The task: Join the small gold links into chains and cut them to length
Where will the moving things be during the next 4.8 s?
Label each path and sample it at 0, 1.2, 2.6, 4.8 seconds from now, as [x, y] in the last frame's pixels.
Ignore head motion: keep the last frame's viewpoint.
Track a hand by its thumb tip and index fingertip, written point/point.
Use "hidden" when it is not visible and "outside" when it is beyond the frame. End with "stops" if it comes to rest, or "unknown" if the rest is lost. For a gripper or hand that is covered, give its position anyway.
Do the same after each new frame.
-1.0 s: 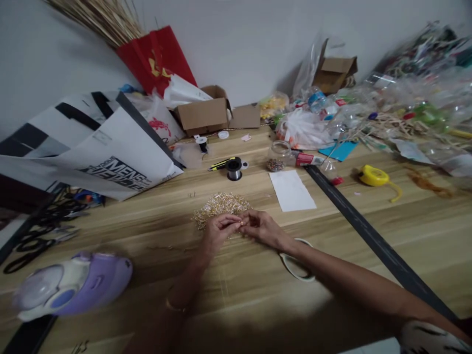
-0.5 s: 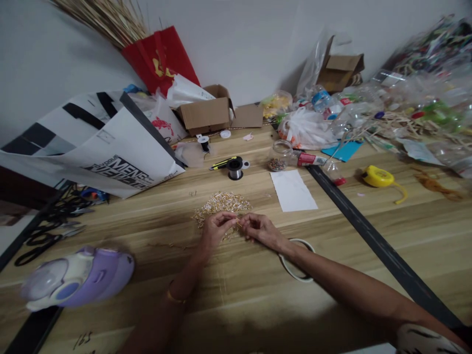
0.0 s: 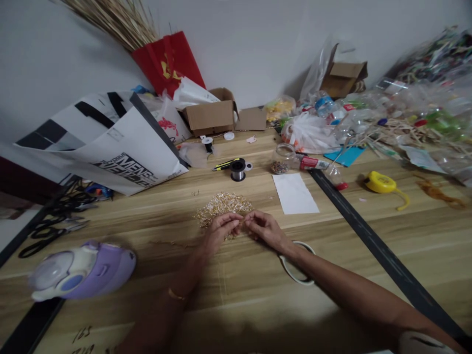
thin gold link chain: [230, 236] [237, 232] [242, 227] [234, 240]
left hand: [241, 223]/[242, 219] [245, 229]/[243, 228] [245, 229]/[243, 231] [247, 232]/[243, 234]
right hand: [246, 222]/[247, 226] [250, 215]/[250, 215] [250, 215]/[250, 216] [266, 251]/[262, 240]

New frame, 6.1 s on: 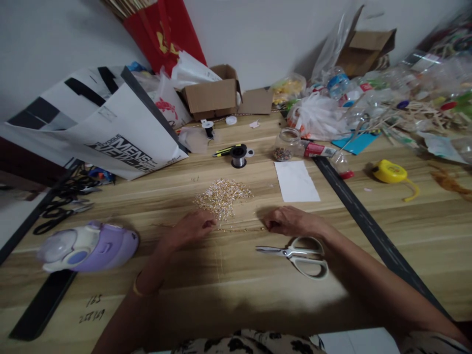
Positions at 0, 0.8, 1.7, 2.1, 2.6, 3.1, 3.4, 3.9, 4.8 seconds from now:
thin gold link chain: [232, 230] [228, 227] [228, 229] [228, 227] [227, 233] [228, 235] [227, 225] stops
right hand: [274, 229]/[273, 233] [270, 226]/[270, 229] [273, 224]/[271, 228] [268, 223]/[270, 227] [270, 233]/[269, 236] [262, 225]/[266, 228] [262, 214]/[263, 217] [265, 207]/[265, 209] [263, 212]/[264, 214]

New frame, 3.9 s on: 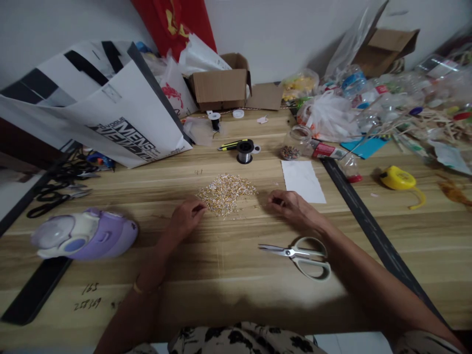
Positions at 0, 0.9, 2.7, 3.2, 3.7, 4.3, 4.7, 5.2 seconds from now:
thin gold link chain: [232, 217] [232, 219] [221, 226] [219, 227] [220, 227] [227, 225] [245, 226] [276, 221]
right hand: [272, 205]/[271, 207] [269, 210]/[268, 213] [280, 237]/[278, 241] [280, 237]/[278, 238] [276, 226]/[276, 225] [277, 213]/[275, 216] [285, 207]/[284, 210] [317, 180]/[315, 183]

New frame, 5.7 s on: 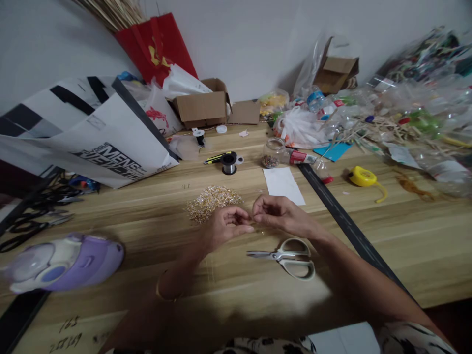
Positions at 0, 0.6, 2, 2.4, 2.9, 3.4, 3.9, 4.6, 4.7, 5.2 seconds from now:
thin gold link chain: [254, 228] [253, 226] [210, 213] [201, 222] [199, 216] [191, 216] [197, 215] [229, 222] [232, 221] [243, 226]
left hand: [253, 230]/[249, 222] [254, 223]/[251, 226] [206, 196]/[206, 204] [194, 209]/[194, 214] [191, 202]/[191, 207] [182, 200]/[184, 206] [188, 203]/[188, 209] [219, 212]/[217, 219] [221, 212]/[219, 218] [224, 244]/[225, 249]
right hand: [254, 219]/[256, 219] [253, 221]/[255, 223] [255, 218]/[254, 219] [251, 214]/[253, 215] [249, 214]/[248, 216] [252, 204]/[255, 205] [242, 184]/[242, 185] [235, 241]/[225, 232] [242, 237]/[234, 231] [261, 213]/[260, 216]

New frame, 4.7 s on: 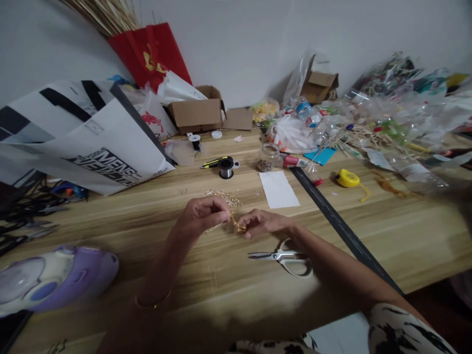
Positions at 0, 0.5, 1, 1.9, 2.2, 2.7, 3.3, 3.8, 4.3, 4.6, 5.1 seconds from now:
white-handled scissors: [284, 257] [284, 257] [284, 257] [284, 257] [284, 257] [284, 257] [287, 261] [296, 255] stops
thin gold link chain: [236, 223] [244, 229] [242, 234] [241, 235] [242, 236] [242, 234] [242, 234] [243, 233] [244, 232] [245, 235] [240, 234]
left hand: [230, 214]/[227, 220] [228, 247]/[228, 252] [222, 257]/[222, 263] [221, 262]/[218, 269] [221, 263]/[219, 270] [224, 250]/[222, 252] [221, 247]/[220, 252] [229, 250]/[228, 254] [233, 254]/[233, 260] [232, 257]/[231, 263] [215, 243]/[216, 249]
right hand: [246, 239]/[237, 234] [261, 215]/[259, 218] [266, 214]/[261, 213] [263, 210]/[260, 211] [263, 211]/[261, 211] [271, 241]/[269, 238] [272, 249]/[272, 249] [261, 243]/[246, 234] [262, 240]/[254, 236] [267, 234]/[258, 230] [252, 248]/[244, 250]

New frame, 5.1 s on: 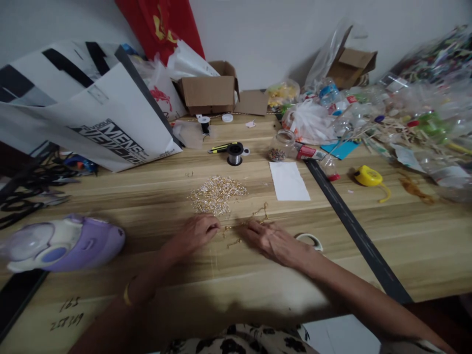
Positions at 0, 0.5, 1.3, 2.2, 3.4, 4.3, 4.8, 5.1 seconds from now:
left hand: [218, 229]/[219, 235] [224, 234]/[224, 237] [214, 233]/[216, 238] [227, 234]/[233, 231] [216, 229]/[215, 236] [221, 242]/[220, 246] [230, 245]/[227, 249] [229, 246]/[227, 250]
right hand: [256, 237]/[247, 238] [236, 246]/[232, 243] [238, 240]/[229, 232] [239, 239]/[234, 237] [239, 234]/[235, 231] [236, 246]/[235, 245] stops

